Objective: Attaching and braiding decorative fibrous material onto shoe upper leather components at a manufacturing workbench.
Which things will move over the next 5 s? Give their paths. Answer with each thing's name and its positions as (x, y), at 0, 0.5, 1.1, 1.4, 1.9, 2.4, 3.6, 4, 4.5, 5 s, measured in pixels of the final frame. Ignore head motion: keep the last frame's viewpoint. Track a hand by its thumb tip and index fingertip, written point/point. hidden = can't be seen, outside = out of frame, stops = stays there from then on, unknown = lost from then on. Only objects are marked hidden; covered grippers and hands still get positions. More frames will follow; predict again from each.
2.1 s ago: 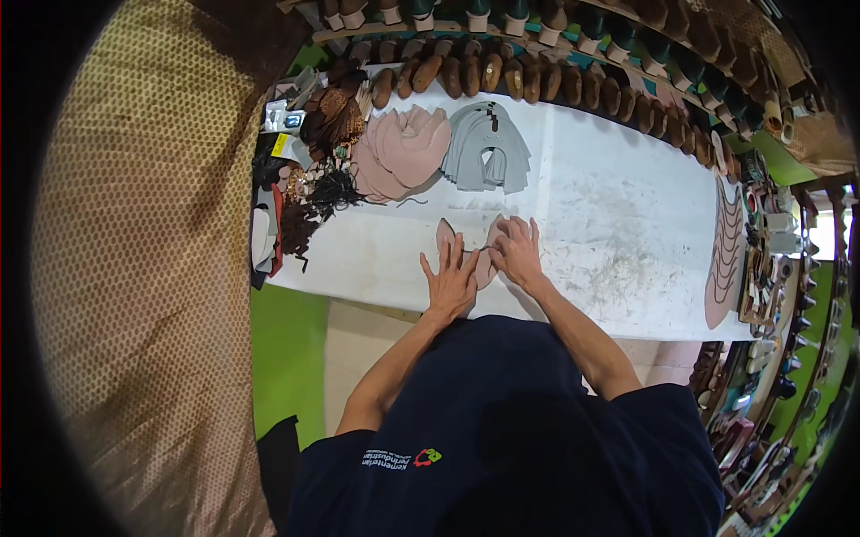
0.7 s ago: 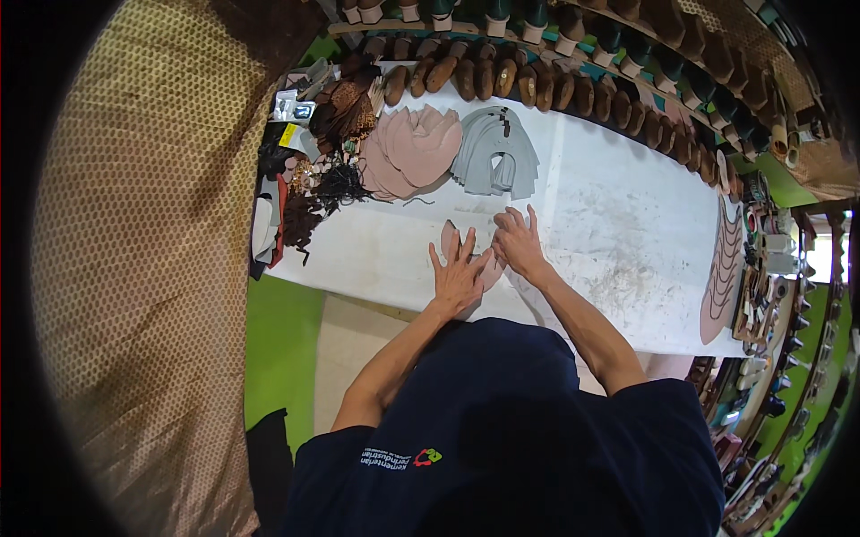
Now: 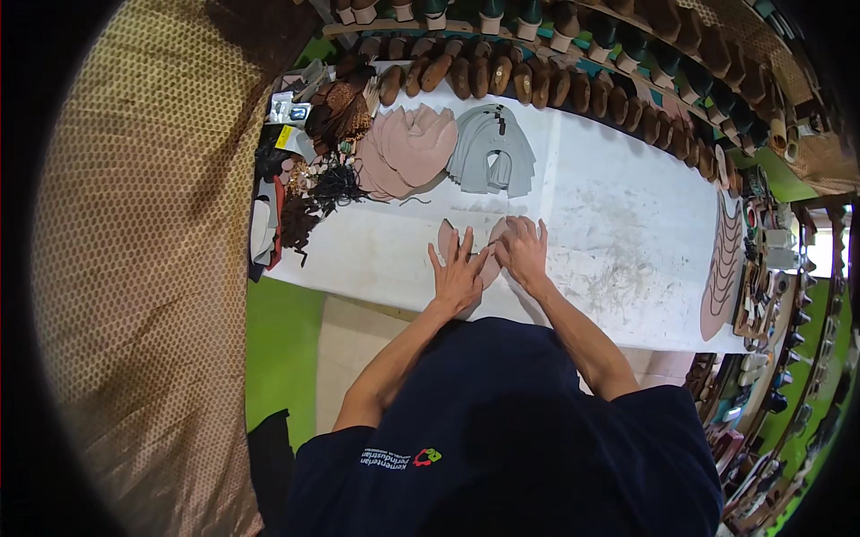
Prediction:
thin black trim strip: (488, 244) (485, 245) (486, 242) (489, 238) (494, 233) (493, 228) (495, 224) (496, 223) (496, 222) (482, 247)
right hand: (498, 244)/(502, 240) (495, 234)/(498, 231) (495, 234)/(497, 230) (496, 234)/(500, 230) (502, 240)/(506, 234) (501, 233)/(505, 230) (502, 222)/(506, 218) (501, 221)/(506, 218) (501, 220)/(508, 216) (518, 216)/(520, 212)

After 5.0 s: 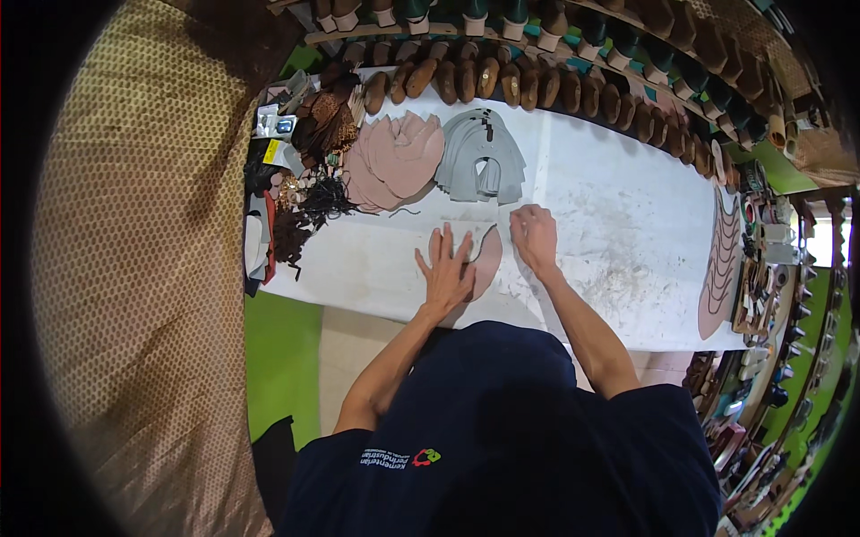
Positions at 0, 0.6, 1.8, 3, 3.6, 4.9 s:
left hand: (471, 267)/(470, 234) (461, 287)/(461, 261) (482, 259)/(485, 232) (480, 263)/(480, 237) (480, 264)/(481, 236) (454, 285)/(454, 260)
right hand: (510, 222)/(511, 219) (495, 246)/(494, 230) (496, 237)/(496, 229) (497, 245)/(490, 234) (496, 244)/(491, 236) (484, 273)/(480, 252)

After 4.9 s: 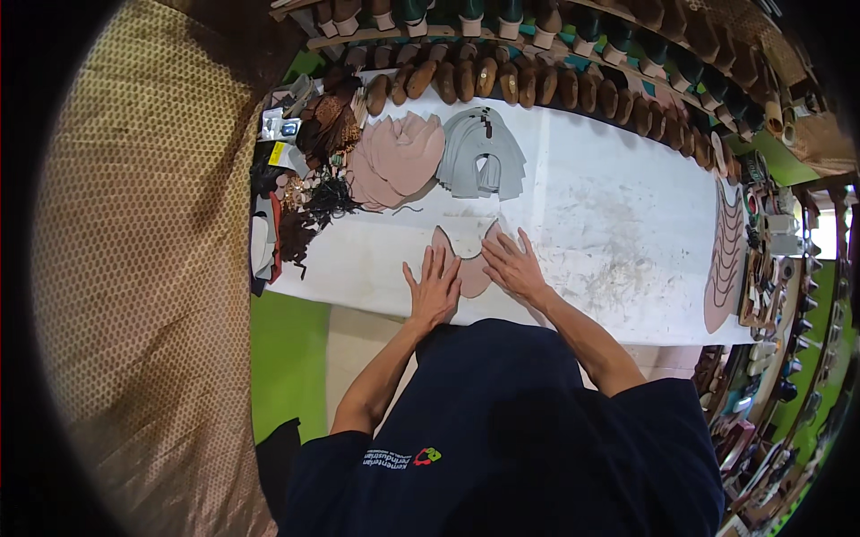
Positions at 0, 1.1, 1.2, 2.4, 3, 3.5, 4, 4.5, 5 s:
pink U-shaped leather shoe upper: (472, 277) (465, 277) (465, 277) (465, 277) (465, 277) (465, 277) (469, 275) (497, 287) (571, 347)
thin black trim strip: (469, 259) (469, 259) (469, 259) (469, 259) (469, 259) (469, 259) (464, 256) (491, 267) (565, 330)
left hand: (458, 281)/(458, 257) (462, 282)/(448, 247) (463, 281)/(448, 246) (444, 258)/(443, 229) (444, 259)/(441, 226) (446, 268)/(430, 251) (438, 258)/(433, 261) (466, 274)/(458, 271) (543, 334)/(532, 326)
right hand: (487, 268)/(483, 248) (487, 273)/(476, 254) (487, 274)/(476, 254) (454, 254)/(448, 240) (461, 247)/(456, 237) (498, 261)/(509, 249) (500, 248)/(503, 248) (529, 255)/(531, 253) (603, 326)/(604, 321)

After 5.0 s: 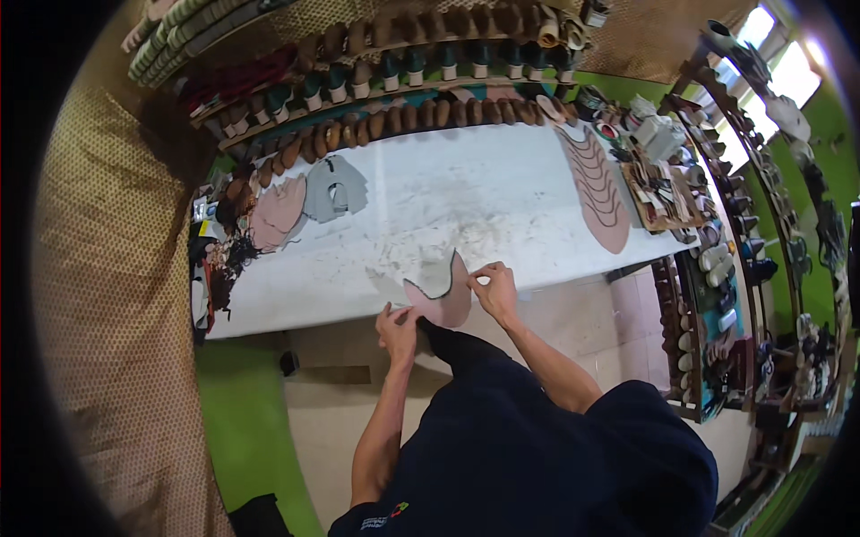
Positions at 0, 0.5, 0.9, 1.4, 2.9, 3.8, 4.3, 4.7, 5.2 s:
pink U-shaped leather shoe upper: (445, 309) (537, 314) (597, 288) (613, 261) (610, 253) (616, 247) stops
thin black trim strip: (437, 298) (528, 301) (586, 277) (602, 254) (598, 247) (603, 244) hidden hidden hidden
left hand: (417, 309)/(410, 308) (503, 307)/(493, 306) (563, 282)/(556, 281) (582, 257)/(574, 259) (576, 246)/(570, 247) (598, 269)/(583, 243) (539, 285)/(517, 267) (451, 333)/(448, 343) (372, 369)/(369, 375)
right hand: (470, 280)/(473, 278) (564, 292)/(566, 289) (618, 273)/(620, 271) (629, 245)/(629, 247) (621, 238)/(620, 243) (610, 257)/(614, 240) (567, 262)/(563, 260) (482, 298)/(483, 296) (399, 313)/(400, 309)

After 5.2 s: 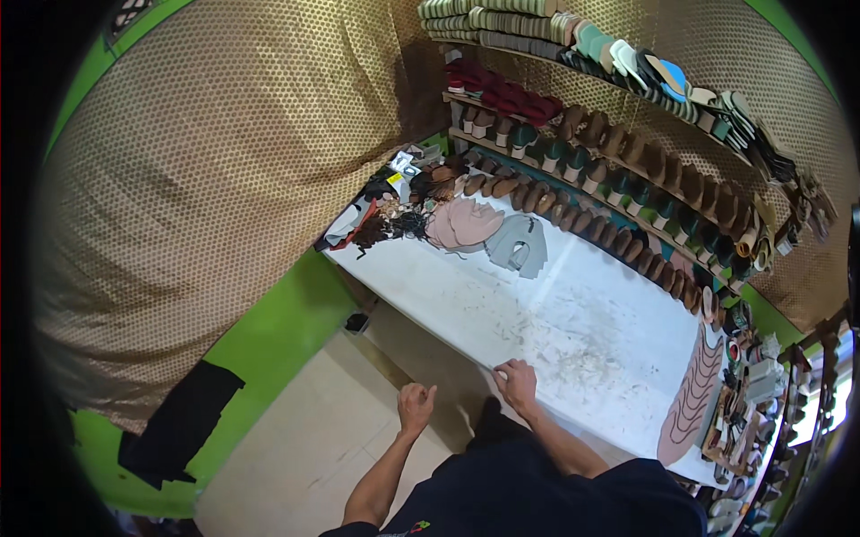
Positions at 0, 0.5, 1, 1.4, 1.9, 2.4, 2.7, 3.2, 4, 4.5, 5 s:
pink U-shaped leather shoe upper: hidden hidden (470, 212) (471, 211) (477, 190) (510, 173) (499, 289) (502, 301) (494, 304) stops
left hand: (435, 390)/(428, 392) (404, 350)/(397, 338) (401, 308)/(397, 294) (438, 268)/(440, 255) (461, 254)/(465, 241) (456, 256)/(462, 238) (435, 277)/(440, 255) (409, 283)/(411, 264) (386, 234)/(389, 228) (413, 202)/(422, 203) (416, 216)/(427, 219)
right hand: (495, 373)/(497, 370) (473, 285)/(476, 284) (465, 250)/(468, 244) (477, 232)/(480, 231) (494, 200)/(498, 201) (521, 204)/(526, 201) (501, 321)/(504, 319) (489, 320)/(493, 318) (417, 238)/(422, 239) (422, 196)/(427, 199) (426, 213)/(431, 217)

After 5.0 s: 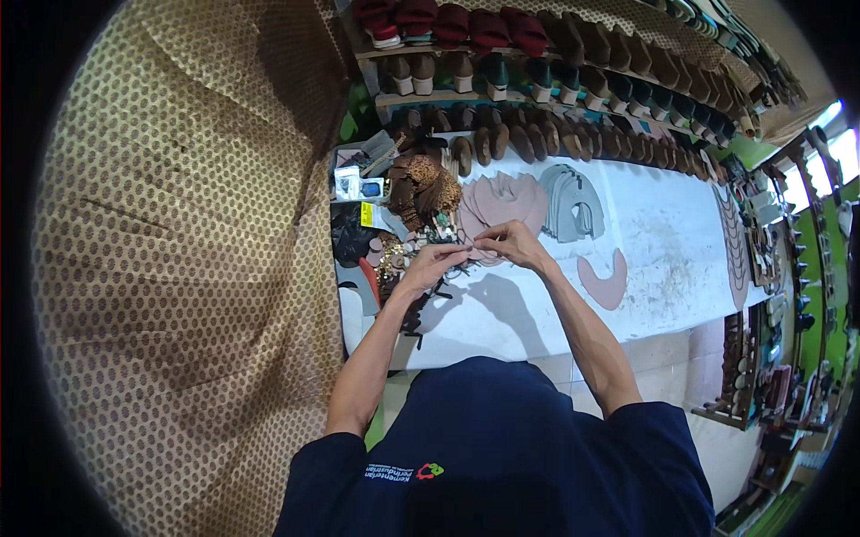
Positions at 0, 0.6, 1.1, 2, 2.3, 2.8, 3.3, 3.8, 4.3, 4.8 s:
thin black trim strip: (472, 250) (497, 340) stops
thin black trim strip: hidden hidden hidden (422, 234) (439, 219) (452, 230) (474, 253) (495, 316) stops
left hand: (466, 256)/(471, 247) (467, 347)/(467, 344) (443, 296)/(440, 292) (421, 222)/(420, 223) (429, 215)/(428, 213) (449, 225)/(450, 222) (465, 243)/(467, 241) (471, 322)/(470, 318) (456, 337)/(457, 327) (455, 351)/(451, 345)
right hand: (479, 245)/(479, 243) (524, 333)/(525, 331) (530, 331)/(532, 319) (499, 275)/(500, 272) (458, 230)/(460, 214) (455, 236)/(459, 227) (483, 248)/(483, 258) (521, 311)/(521, 310) (537, 321)/(539, 315) (544, 334)/(545, 329)

